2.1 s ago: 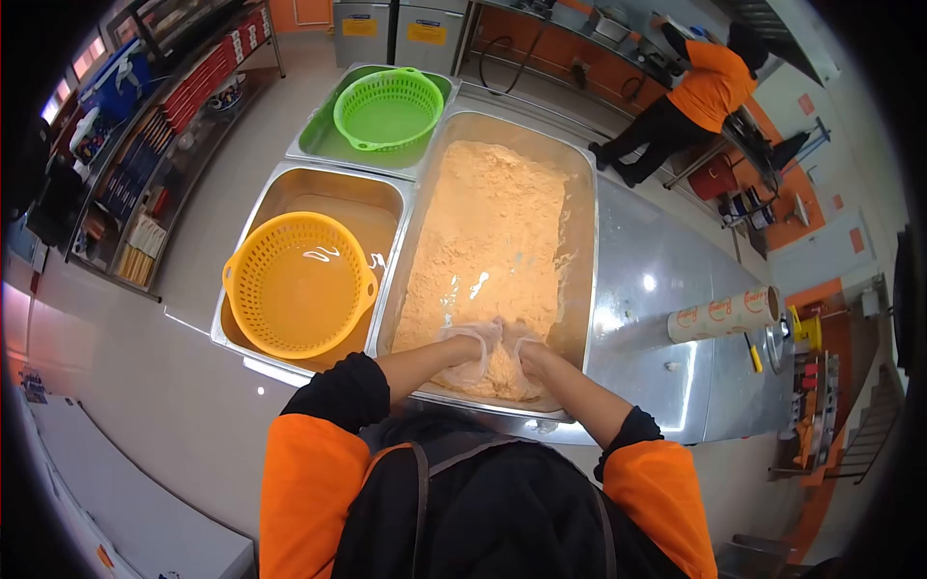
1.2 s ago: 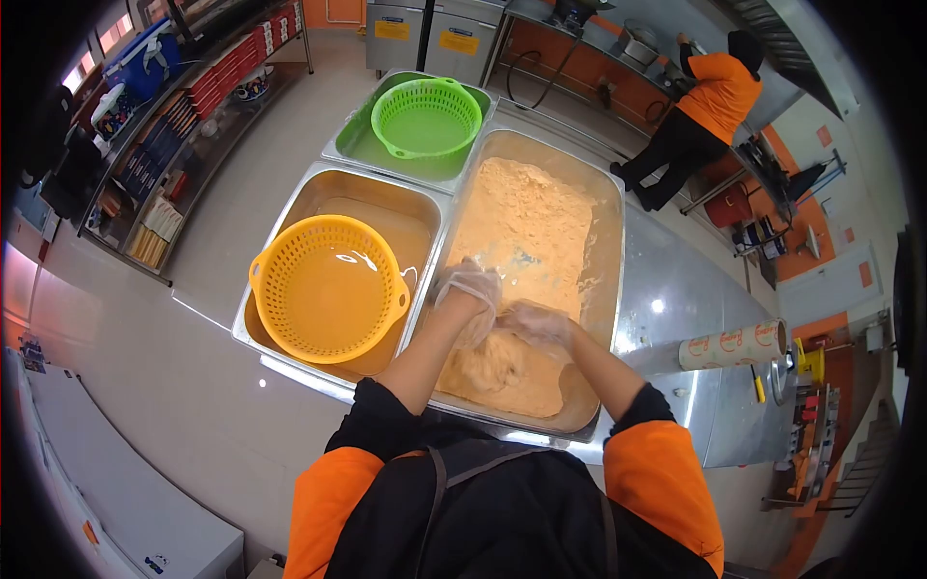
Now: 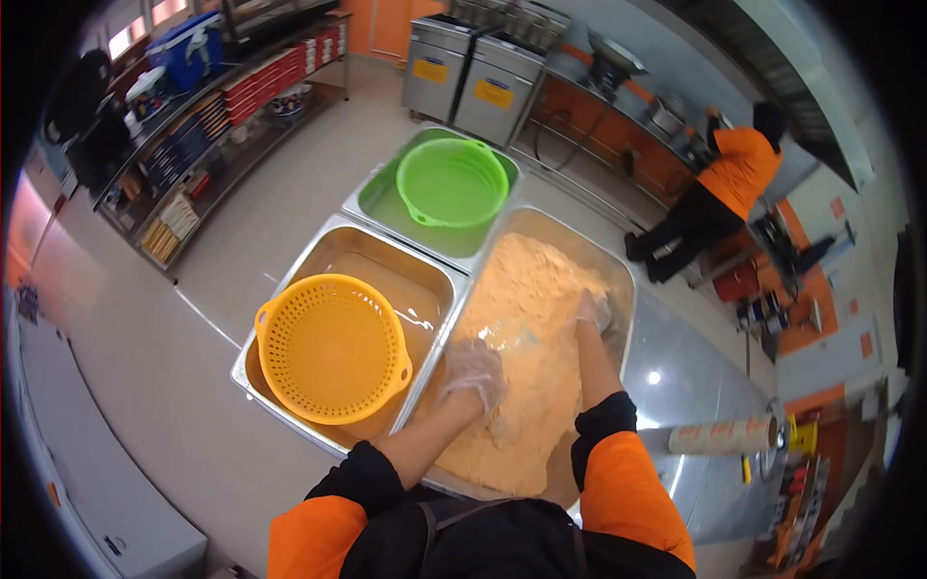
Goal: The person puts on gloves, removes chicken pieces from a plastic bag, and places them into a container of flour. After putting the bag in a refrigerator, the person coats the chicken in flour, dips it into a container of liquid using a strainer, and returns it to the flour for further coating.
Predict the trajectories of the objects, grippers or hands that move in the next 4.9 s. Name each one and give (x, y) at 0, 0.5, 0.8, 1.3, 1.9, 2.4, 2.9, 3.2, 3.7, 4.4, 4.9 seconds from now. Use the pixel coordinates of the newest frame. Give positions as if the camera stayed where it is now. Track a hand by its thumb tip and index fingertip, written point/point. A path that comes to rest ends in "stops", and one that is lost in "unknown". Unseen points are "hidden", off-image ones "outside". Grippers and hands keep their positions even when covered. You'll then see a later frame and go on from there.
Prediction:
raw chicken piece: (491, 428) (491, 428) (491, 428) (491, 428) hidden hidden hidden hidden hidden hidden (507, 402)
left hand: (495, 375)/(487, 358) (504, 375)/(504, 349) (509, 380)/(509, 354) (492, 344)/(483, 330) (487, 381)/(481, 370) (512, 390)/(492, 389) (478, 388)/(470, 383) (484, 394)/(482, 396) (480, 370)/(476, 367) (502, 404)/(496, 390) (512, 379)/(500, 377)
right hand: (590, 290)/(594, 298) (581, 277)/(576, 282) (567, 268)/(567, 269) (511, 265)/(505, 269) (539, 398)/(544, 393) (513, 391)/(494, 396) (527, 399)/(529, 407) (475, 431)/(495, 416) (531, 390)/(540, 378) (524, 397)/(544, 392) (516, 391)/(526, 374)

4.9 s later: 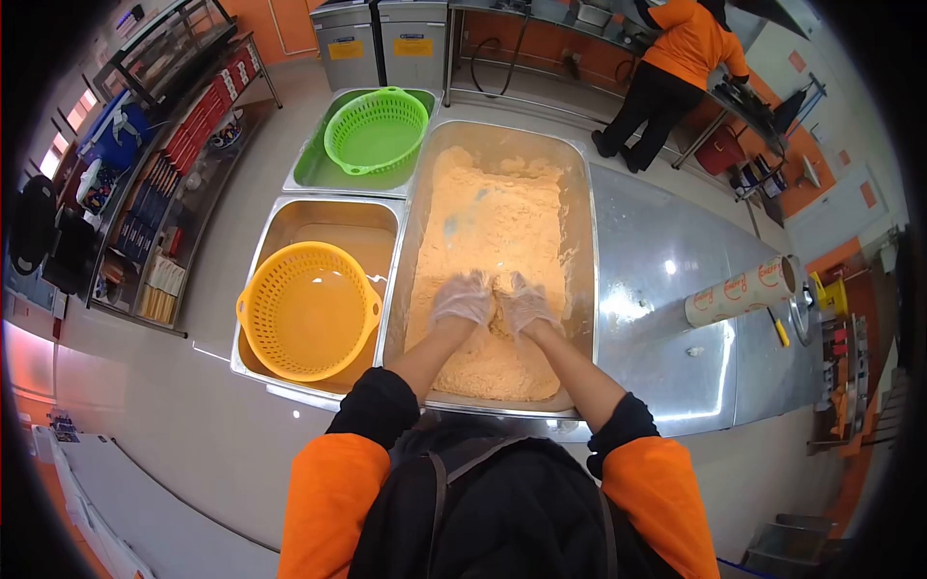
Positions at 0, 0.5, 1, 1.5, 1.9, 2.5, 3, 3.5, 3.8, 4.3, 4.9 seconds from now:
raw chicken piece: (479, 304) (471, 333) (471, 333) (471, 333) (471, 333) (471, 333) (471, 333) (471, 333) (471, 333) hidden hidden
raw chicken piece: (503, 310) hidden hidden hidden hidden hidden hidden (510, 335) (510, 335) hidden hidden
left hand: (483, 283)/(473, 286) (448, 355)/(449, 350) (462, 308)/(456, 305) (475, 304)/(471, 301) (447, 292)/(445, 286) (490, 324)/(482, 316) (479, 306)/(472, 286) (443, 280)/(440, 276) (448, 283)/(450, 277) (484, 329)/(478, 327) (467, 274)/(468, 268)
right hand: (496, 297)/(504, 278) (497, 365)/(504, 361) (535, 307)/(538, 312) (488, 309)/(509, 290) (498, 252)/(500, 262) (492, 335)/(509, 313) (500, 291)/(521, 274) (522, 251)/(524, 254) (483, 291)/(474, 295) (489, 324)/(507, 304) (527, 265)/(533, 250)

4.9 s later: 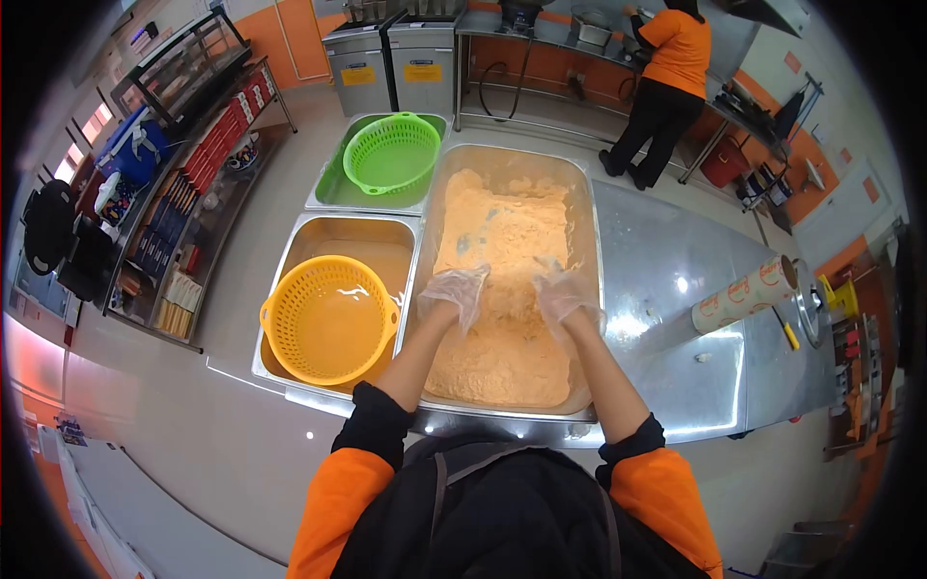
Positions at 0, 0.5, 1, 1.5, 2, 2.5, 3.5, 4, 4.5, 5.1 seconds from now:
yellow plastic strainer basket: (329, 320) (329, 320) (329, 320) (329, 320) (329, 320) (329, 320) (321, 320) (321, 310) (302, 297) (301, 302)
raw chicken piece: hidden (487, 305) (497, 304) (498, 290) (500, 273) (374, 269) (302, 323) (303, 311) (288, 299) (289, 304)
raw chicken piece: hidden (525, 304) (534, 287) (533, 278) (532, 269) (472, 264) (344, 320) (343, 309) (328, 299) (328, 306)
left hand: (478, 286)/(480, 280) (485, 294)/(485, 282) (494, 309)/(483, 296) (506, 263)/(497, 256) (502, 273)/(493, 263) (373, 273)/(369, 249) (258, 297)/(251, 303) (265, 302)/(252, 307) (241, 288)/(224, 295) (237, 288)/(219, 292)
right hand: (534, 275)/(540, 262) (532, 306)/(534, 288) (530, 288)/(540, 274) (544, 252)/(549, 252) (543, 251)/(547, 247) (471, 266)/(481, 244) (380, 294)/(387, 294) (374, 278)/(381, 268) (368, 261)/(376, 255) (366, 277)/(373, 267)

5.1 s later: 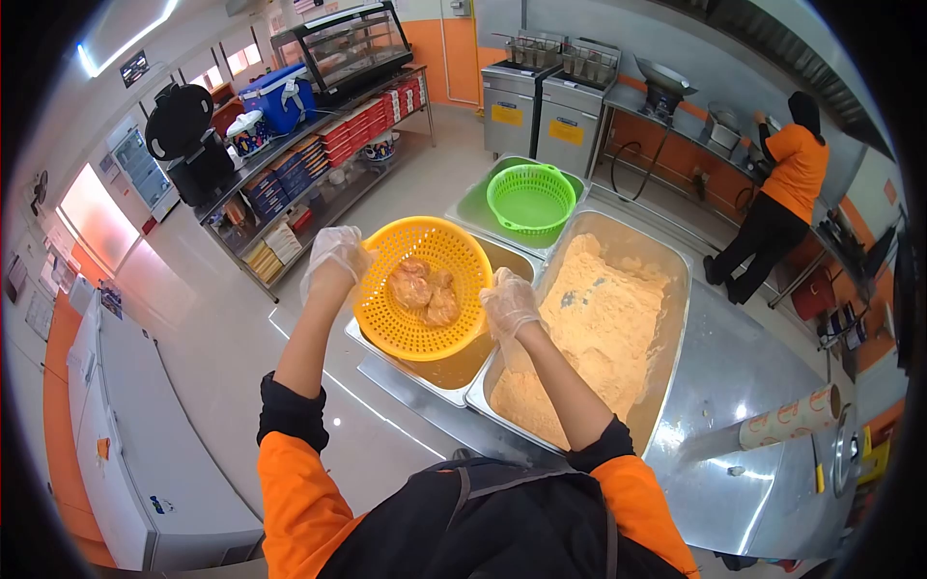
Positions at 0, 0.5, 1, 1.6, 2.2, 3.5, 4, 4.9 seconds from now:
yellow plastic strainer basket: (423, 288) (561, 308) (605, 333) (457, 273) (439, 313) stops
raw chicken piece: (410, 287) (553, 285) (566, 390) (562, 388) (562, 388) (562, 388) (562, 388) hidden
raw chicken piece: (442, 303) (581, 307) (596, 391) (591, 414) (591, 414) (591, 414) (591, 414) hidden
left hand: (372, 252)/(353, 249) (507, 280)/(477, 273) (554, 339)/(530, 333) (407, 230)/(385, 232) (395, 250)/(374, 250) (443, 250)/(426, 244) (561, 280)/(553, 264) (575, 298)/(568, 283)
right hand: (488, 290)/(496, 285) (634, 334)/(644, 333) (657, 382)/(662, 381) (534, 265)/(539, 267) (587, 291)/(591, 285) (598, 285)/(600, 283) (565, 307)/(563, 296) (520, 391)/(514, 382)

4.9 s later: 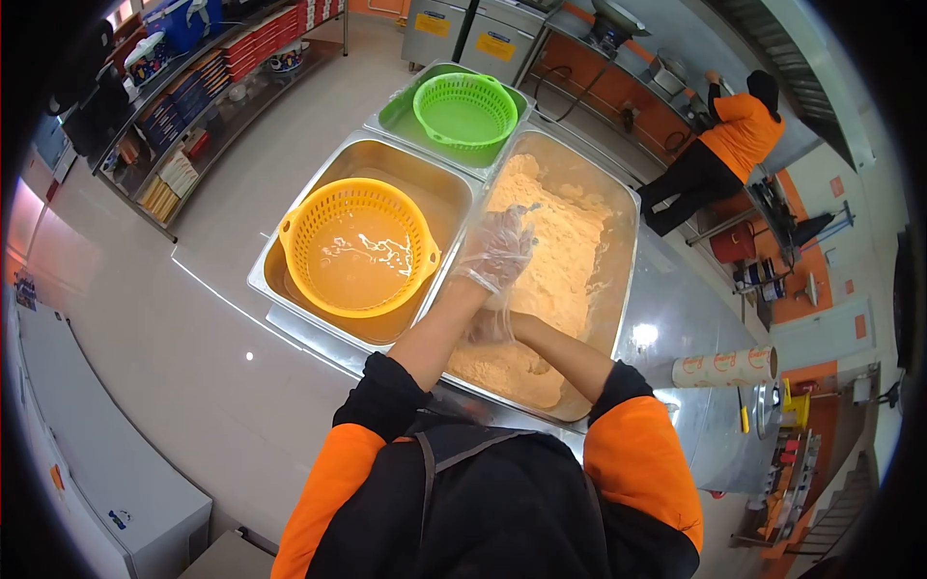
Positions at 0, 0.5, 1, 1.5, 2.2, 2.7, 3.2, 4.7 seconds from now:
left hand: (527, 232)/(517, 213) (460, 358)/(456, 358) (503, 317)/(489, 323) (532, 314)/(513, 316) (532, 257)/(503, 251) (525, 285)/(496, 284) (537, 285)/(524, 273) (524, 285)/(511, 284)
right hand: (460, 336)/(451, 324) (547, 391)/(547, 398) (556, 370)/(557, 365) (520, 311)/(508, 312) (532, 269)/(533, 276) (537, 318)/(551, 314) (542, 303)/(551, 291) (553, 298)/(539, 306)

